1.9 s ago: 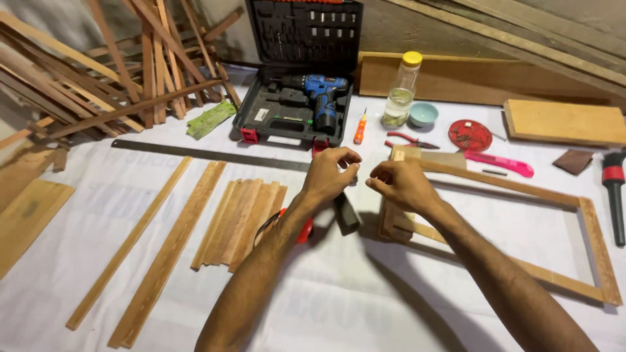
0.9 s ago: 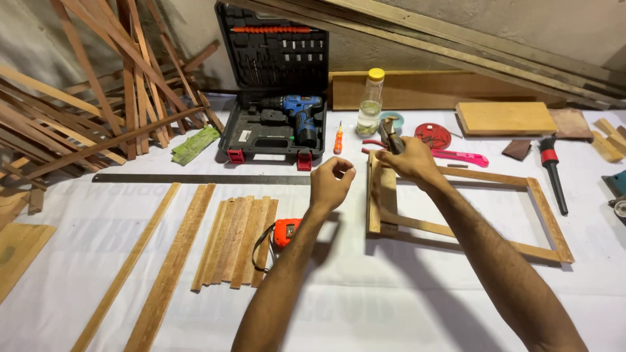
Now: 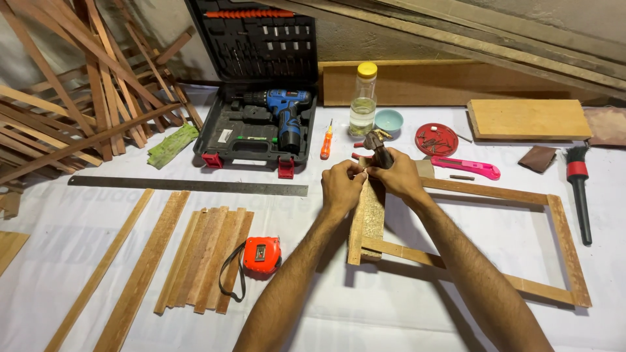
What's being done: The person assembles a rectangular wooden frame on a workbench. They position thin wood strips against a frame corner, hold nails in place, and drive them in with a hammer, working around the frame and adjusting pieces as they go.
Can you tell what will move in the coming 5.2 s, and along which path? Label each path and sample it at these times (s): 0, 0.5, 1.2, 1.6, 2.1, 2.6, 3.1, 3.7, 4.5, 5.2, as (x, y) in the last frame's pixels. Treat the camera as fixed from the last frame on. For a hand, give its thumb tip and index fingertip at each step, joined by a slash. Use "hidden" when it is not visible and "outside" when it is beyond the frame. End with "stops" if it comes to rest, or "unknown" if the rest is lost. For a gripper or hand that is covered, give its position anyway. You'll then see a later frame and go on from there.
rectangular wooden frame: (467, 232) (469, 233) (478, 237) (477, 236) (478, 236) (482, 236) (484, 239) (484, 237) (481, 230) (480, 231)
short thin wood strip: (357, 221) (361, 221) (366, 222) (365, 222) (367, 222) (370, 224) (370, 229) (373, 228) (374, 221) (371, 218)

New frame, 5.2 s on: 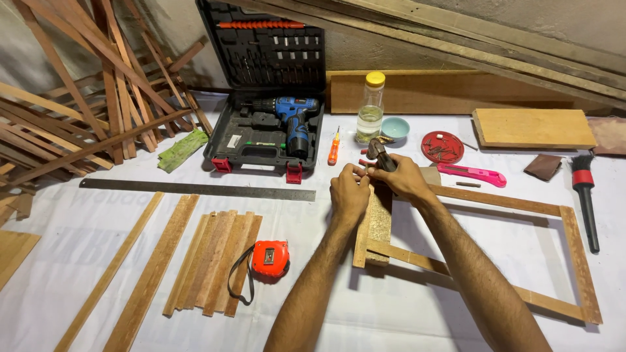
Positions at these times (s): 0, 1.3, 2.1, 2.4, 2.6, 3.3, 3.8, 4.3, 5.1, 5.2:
claw hammer with black handle: (383, 157) (378, 152) (386, 144) (375, 148) (377, 152) (392, 153) (389, 165) (411, 169) (408, 166) (409, 161)
rectangular wooden frame: (474, 239) (468, 229) stops
right hand: (369, 172)/(373, 166) (369, 166)/(370, 165) (377, 155)/(383, 147) (373, 161)/(381, 152) (375, 164)/(382, 151) (385, 163)/(393, 154) (383, 174)/(389, 168) (407, 192)/(418, 177) (402, 184)/(415, 172) (399, 173)/(417, 173)

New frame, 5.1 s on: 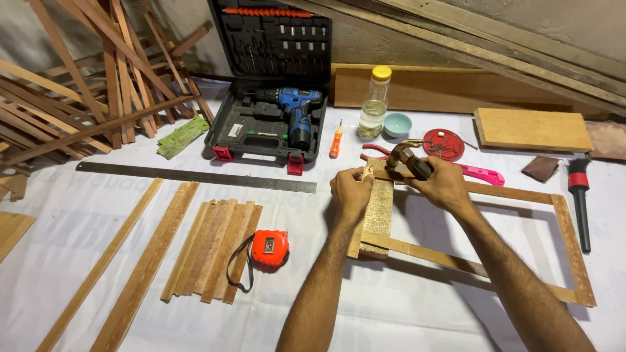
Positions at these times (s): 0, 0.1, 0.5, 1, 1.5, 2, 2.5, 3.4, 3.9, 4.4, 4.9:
claw hammer with black handle: (413, 162) (415, 157) (392, 160) (406, 154) (395, 163) (391, 163) (394, 165) (400, 166) (410, 156) (415, 164) (413, 163)
rectangular wooden frame: (471, 226) (470, 224) (470, 224) (470, 224) (470, 224) (470, 224) (470, 224) (470, 224) (470, 224) (481, 233) (481, 239)
right hand: (406, 180)/(419, 169) (404, 169)/(421, 169) (386, 171)/(392, 173) (395, 164)/(399, 167) (388, 175)/(398, 179) (386, 175)/(396, 179) (388, 176)/(395, 176) (395, 172)/(400, 177) (400, 165)/(410, 171) (404, 179)/(422, 172) (400, 178)/(425, 172)

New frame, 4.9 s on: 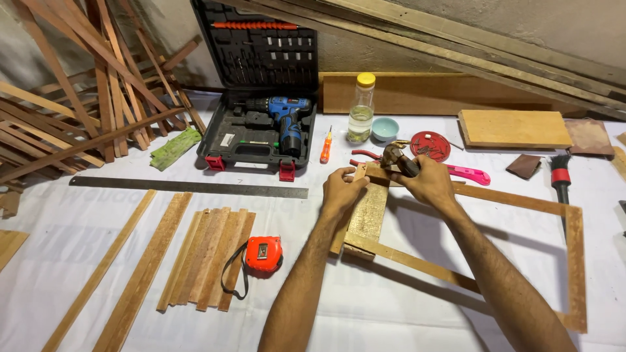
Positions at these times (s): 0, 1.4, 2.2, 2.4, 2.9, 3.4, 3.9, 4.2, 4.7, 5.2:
claw hammer with black handle: (402, 162) (401, 163) (395, 161) (393, 159) (393, 157) (379, 163) (385, 156) (381, 160) (380, 165) (427, 156)
short thin wood strip: (347, 212) (355, 187) (359, 184) (359, 182) (361, 182) (357, 183) (362, 177) (357, 181) stops
right hand: (391, 177)/(414, 171) (390, 178)/(409, 172) (390, 172)/(394, 174) (389, 165)/(394, 165) (388, 166)/(394, 164) (378, 171)/(385, 165) (381, 165)/(389, 159) (379, 168)/(387, 168) (379, 175)/(386, 169) (416, 173)/(435, 166)

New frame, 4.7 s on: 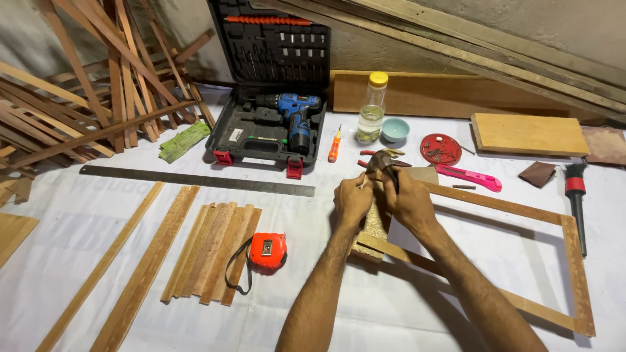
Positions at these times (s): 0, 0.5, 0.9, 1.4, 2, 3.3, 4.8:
claw hammer with black handle: (385, 168) (433, 161) (455, 172) (456, 182) (472, 184) (501, 190) (494, 204)
rectangular wooden frame: (471, 239) (470, 244) (481, 259) (479, 272) (481, 286) (436, 263) (431, 280)
short thin wood strip: (362, 183) (365, 187) (369, 200) (374, 205) (383, 195) (413, 159) (409, 174)
thick wooden block: (375, 220) (375, 220) (375, 220) (375, 220) (375, 220) (386, 198) (386, 207)
left hand: (374, 176)/(367, 173) (377, 188)/(365, 170) (377, 205)/(350, 178) (388, 239)/(359, 220) (378, 230)/(361, 211) (384, 174)/(368, 153) (357, 179)/(359, 159)
right hand: (385, 178)/(391, 172) (422, 178)/(441, 171) (439, 191)/(452, 189) (441, 197)/(452, 206) (455, 198)/(463, 206) (491, 199)/(509, 193) (456, 228)/(479, 224)

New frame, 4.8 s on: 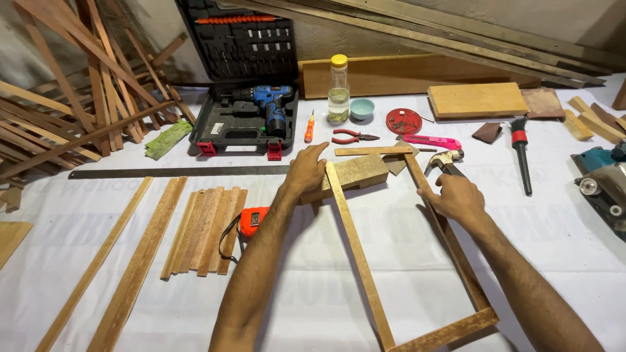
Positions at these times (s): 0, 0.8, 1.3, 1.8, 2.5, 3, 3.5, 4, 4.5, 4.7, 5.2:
rectangular wooden frame: (402, 244) (395, 244) (397, 245) (401, 240) (405, 238) (403, 239) (402, 237) (410, 259) (409, 241) (409, 231) (374, 216)
short thin wood strip: (374, 151) (384, 147) (382, 157) (378, 153) (378, 150) (378, 152) (378, 152) (349, 166) (376, 148) (374, 153) (371, 163)
thick wooden block: (349, 176) (334, 181) stops
left hand: (326, 159)/(326, 140) (324, 170)/(318, 162) (323, 173)/(318, 164) (324, 174)/(319, 166) (318, 171)/(317, 167) (318, 170)/(317, 165) (319, 168)/(317, 165) (320, 174)/(322, 169) (370, 170)/(371, 167) (382, 150)/(380, 147) (395, 120)/(396, 116)
right hand: (419, 194)/(439, 188) (336, 165)/(327, 159) (334, 170)/(328, 162) (338, 167)/(325, 164) (338, 169)/(326, 165) (334, 169)/(325, 164) (335, 174)/(328, 161) (354, 182)/(347, 160) (401, 171)/(392, 155) (419, 149)/(412, 136) (407, 123)/(407, 119)

